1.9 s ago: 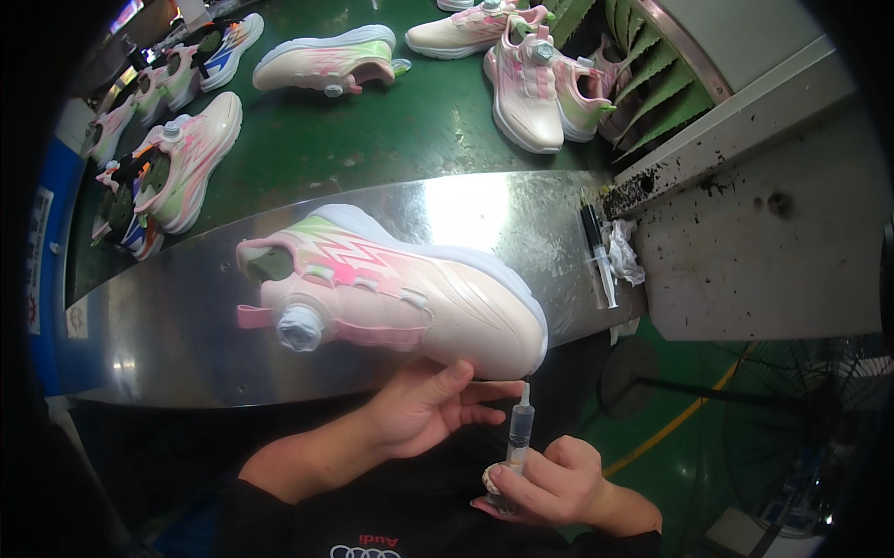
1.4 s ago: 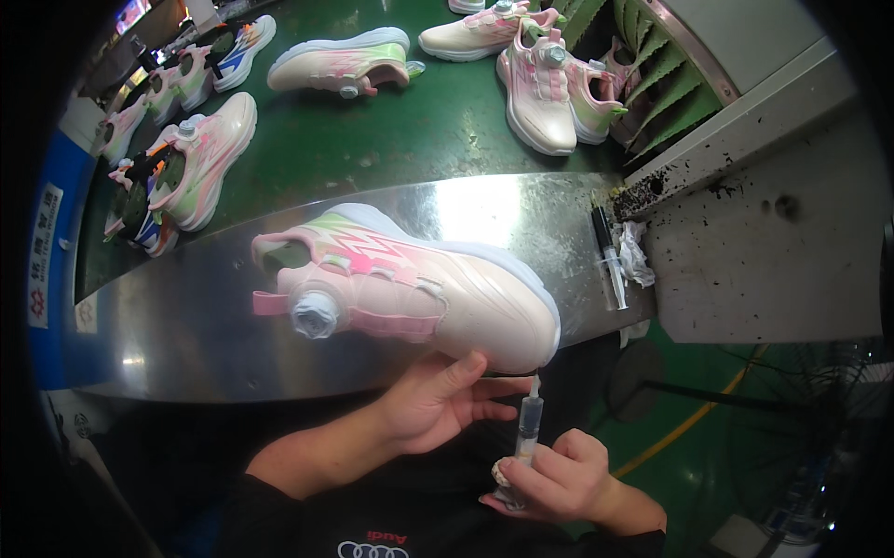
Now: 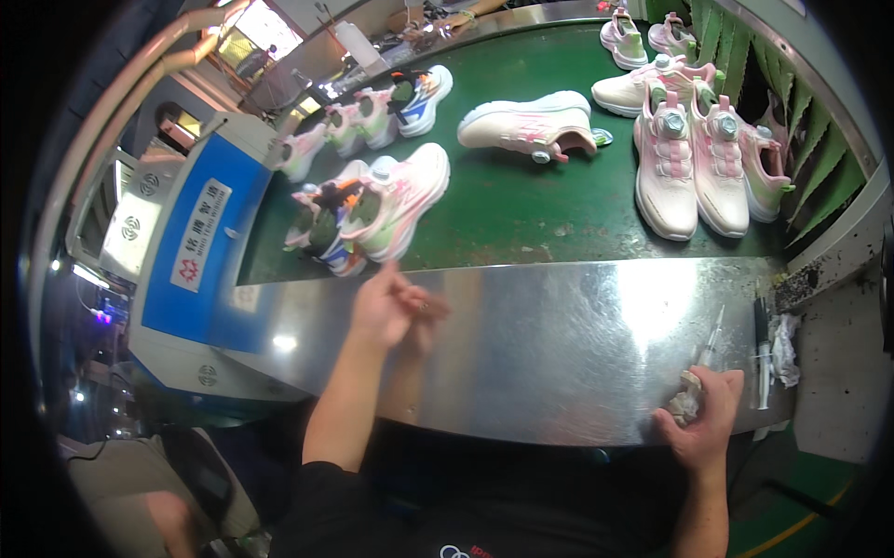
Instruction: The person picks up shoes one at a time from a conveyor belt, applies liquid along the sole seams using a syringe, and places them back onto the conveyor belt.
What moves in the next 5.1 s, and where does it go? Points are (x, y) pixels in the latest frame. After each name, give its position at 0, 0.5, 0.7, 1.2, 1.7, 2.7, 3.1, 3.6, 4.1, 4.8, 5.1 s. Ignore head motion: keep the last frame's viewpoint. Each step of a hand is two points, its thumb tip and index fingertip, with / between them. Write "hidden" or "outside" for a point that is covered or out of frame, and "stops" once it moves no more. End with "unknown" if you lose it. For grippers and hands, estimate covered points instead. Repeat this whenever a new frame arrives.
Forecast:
pink and white sneaker: (401, 202) (401, 202) (389, 205) (498, 323) (506, 323) (526, 390) (540, 413) (540, 416) (521, 399) (485, 367) (487, 357)
clear syringe with wrapped plunger: (698, 371) (689, 367) (692, 369) (684, 368) (698, 397) (626, 431) (574, 445) (558, 451) (573, 443) (603, 445) (601, 457)
left hand: (387, 261)/(396, 284) (341, 240)/(358, 250) (331, 234)/(344, 243) (407, 355)/(428, 361) (425, 235)/(431, 240) (482, 370)/(491, 289) (484, 410)/(494, 323) (476, 415)/(491, 327) (463, 391)/(477, 301) (444, 325)/(466, 261) (439, 302)/(480, 256)
right hand: (654, 411)/(693, 373) (647, 406)/(684, 370) (649, 405)/(686, 371) (644, 406)/(680, 370) (660, 436)/(699, 388) (736, 546)/(651, 432) outside/(595, 449) outside/(579, 462) outside/(598, 455) outside/(617, 456) outside/(605, 465)

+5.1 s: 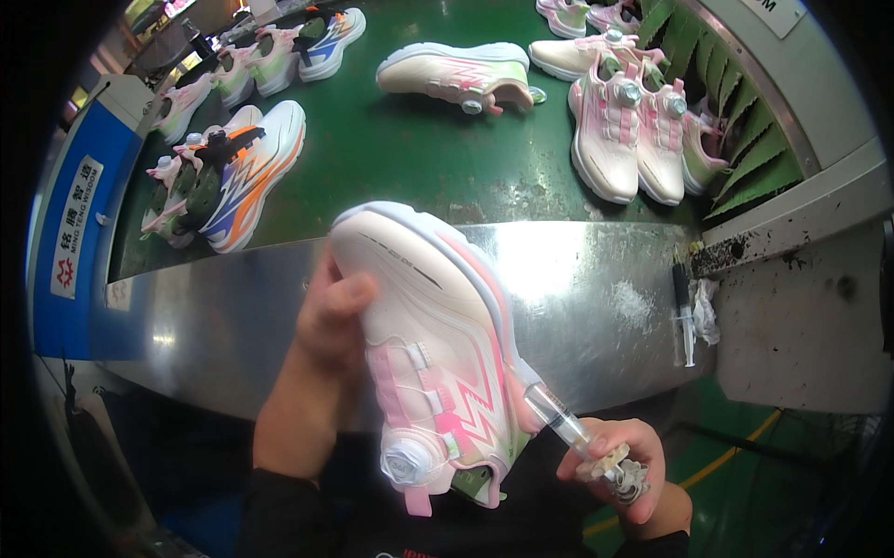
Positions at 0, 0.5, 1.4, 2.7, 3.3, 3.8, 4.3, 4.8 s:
pink and white sneaker: (433, 349) (434, 344) (428, 347) (400, 404) (442, 396) (489, 397) (524, 385) (542, 369)
clear syringe with wrapped plunger: (580, 439) (576, 475) (570, 476) (537, 470) (569, 523) (638, 546) (643, 532) (610, 522)
left hand: (366, 284)/(407, 219) (358, 257)/(408, 222) (351, 227)/(402, 223) (337, 487)/(344, 419) (433, 511)/(474, 457) (530, 487)/(560, 457) (577, 457)/(608, 442) (596, 440)/(626, 429)
right hand: (638, 531)/(587, 448) (624, 555)/(588, 487) outside/(579, 495) (537, 549)/(537, 488) outside/(573, 547) outside outside outside/(592, 544)

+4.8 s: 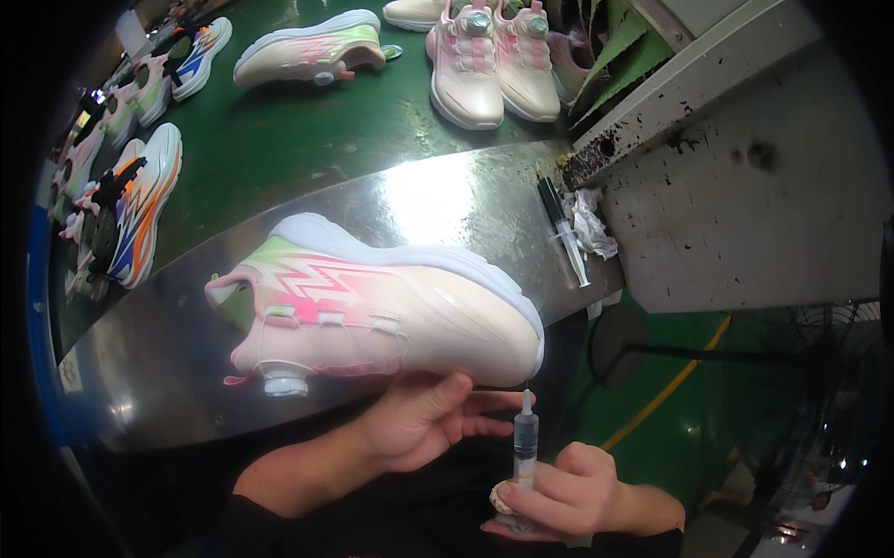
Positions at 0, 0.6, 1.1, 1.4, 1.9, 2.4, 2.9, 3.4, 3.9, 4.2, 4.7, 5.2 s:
pink and white sneaker: (384, 310) (305, 365) (334, 350) (344, 352) (357, 354) hidden hidden hidden hidden (300, 342) (276, 325) (287, 343)
clear syringe with wrapped plunger: (524, 463) (513, 395) (543, 309) (543, 297) (541, 297) (546, 406) (513, 410) (520, 421) (563, 406) (563, 324) (524, 301) (457, 274)
left hand: (460, 374)/(503, 358) (351, 434)/(387, 391) (396, 450)/(416, 414) (406, 454)/(427, 411) (430, 455)/(446, 424) unknown
right hand: (501, 509)/(505, 491) (491, 460)/(511, 414) (515, 382)/(537, 317) (518, 367)/(538, 302) (528, 356)/(541, 297) (660, 502)/(558, 408) (613, 509)/(513, 415) (616, 519)/(524, 430) (643, 493)/(601, 417) (609, 406)/(574, 326) (501, 371)/(518, 302) (449, 375)/(458, 264)

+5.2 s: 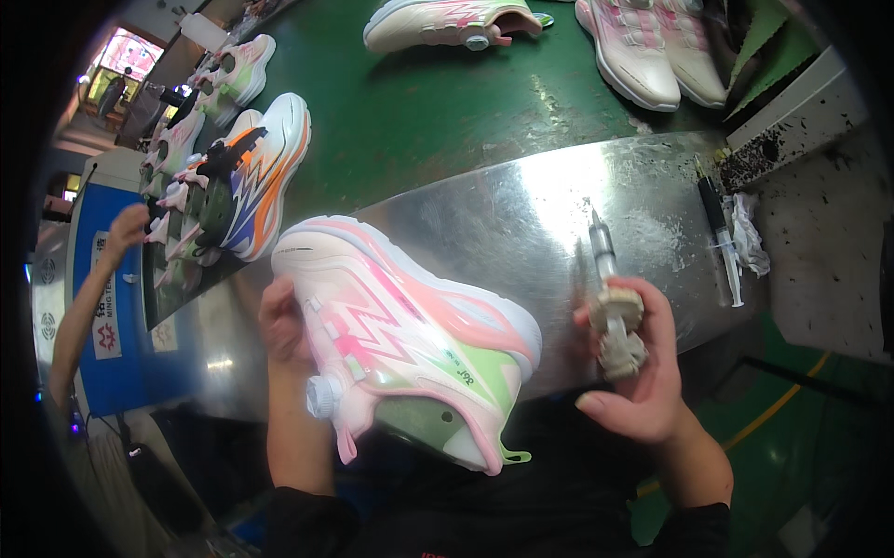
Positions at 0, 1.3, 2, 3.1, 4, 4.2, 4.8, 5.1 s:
pink and white sneaker: (402, 342) (398, 330) (463, 241) (438, 272) (406, 315) (403, 325) (396, 327) (415, 313)
clear syringe with wrapped plunger: (612, 293) (509, 244) (590, 197) (563, 227) (520, 252) (517, 247) (513, 248) (520, 245)
left hand: (282, 283)/(317, 251) (284, 269)/(321, 242) (341, 234)/(353, 193) (330, 247)/(351, 202) (309, 270)/(325, 224) (306, 274)/(328, 228) (301, 272)/(328, 232) (316, 264)/(333, 237)
right hand: (583, 411)/(614, 280) (499, 335)/(502, 223) (584, 238)/(563, 225) (567, 278)/(537, 225) (508, 325)/(514, 223) (514, 333)/(513, 226) (503, 331)/(505, 226) (502, 325)/(511, 221)

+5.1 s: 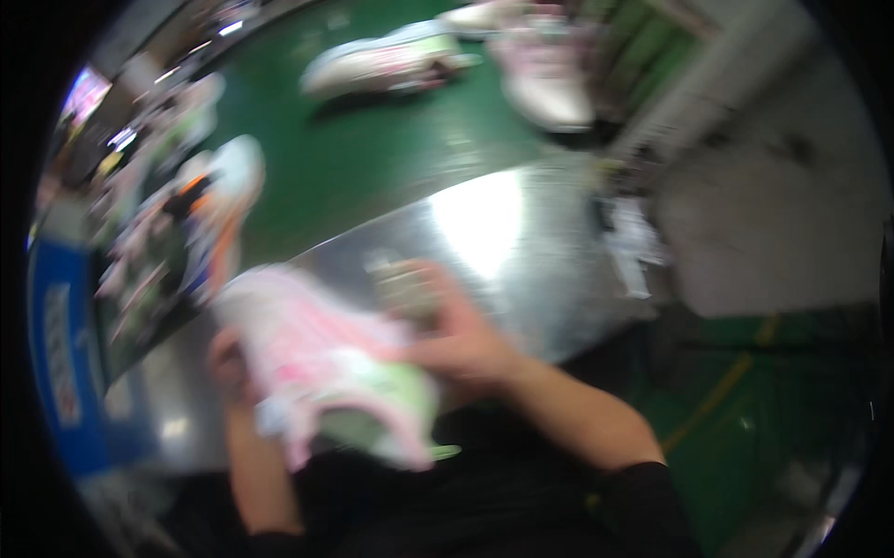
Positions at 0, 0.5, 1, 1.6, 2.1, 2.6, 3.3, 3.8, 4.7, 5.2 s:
pink and white sneaker: (328, 363) (294, 356) (281, 357) (295, 367) (310, 377) (318, 378) (313, 353) (313, 345) (315, 351) hidden
clear syringe with wrapped plunger: (402, 287) (379, 283) (360, 290) (363, 291) (390, 293) (403, 293) (360, 283) (349, 284) (347, 288) (407, 266)
left hand: (236, 329)/(247, 302) (219, 324)/(232, 300) (214, 318)/(223, 296) (207, 337)/(222, 310) (217, 339)/(242, 298) (218, 338)/(242, 306) unknown
right hand: (397, 359)/(393, 267) (380, 354)/(363, 259) (369, 356)/(350, 261) (358, 364)/(360, 260) (393, 364)/(383, 271) (399, 368)/(393, 268) (362, 348)/(346, 255) (350, 348)/(336, 261) (343, 355)/(330, 263) (416, 345)/(395, 233)

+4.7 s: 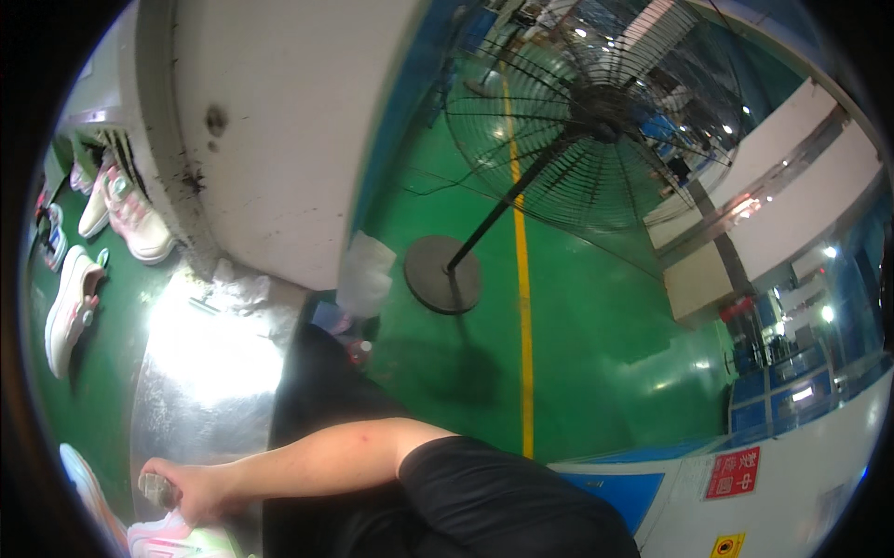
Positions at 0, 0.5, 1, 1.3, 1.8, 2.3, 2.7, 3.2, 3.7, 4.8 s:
pink and white sneaker: (182, 540) hidden hidden hidden (191, 539) (189, 541) (188, 540) (207, 538) (212, 541) (204, 545)
clear syringe with wrapped plunger: (156, 488) (150, 453) (170, 430) (162, 456) (165, 444) (164, 459) (164, 459) (179, 379) (250, 392) (243, 490)
right hand: (190, 530)/(140, 480) (190, 496)/(136, 437) (203, 475)/(155, 409) (196, 496)/(151, 431) (195, 489)/(155, 430) (195, 501)/(156, 447) (196, 501)/(155, 446) (204, 425)/(174, 361) (288, 446)/(248, 391) (271, 467)/(248, 481)

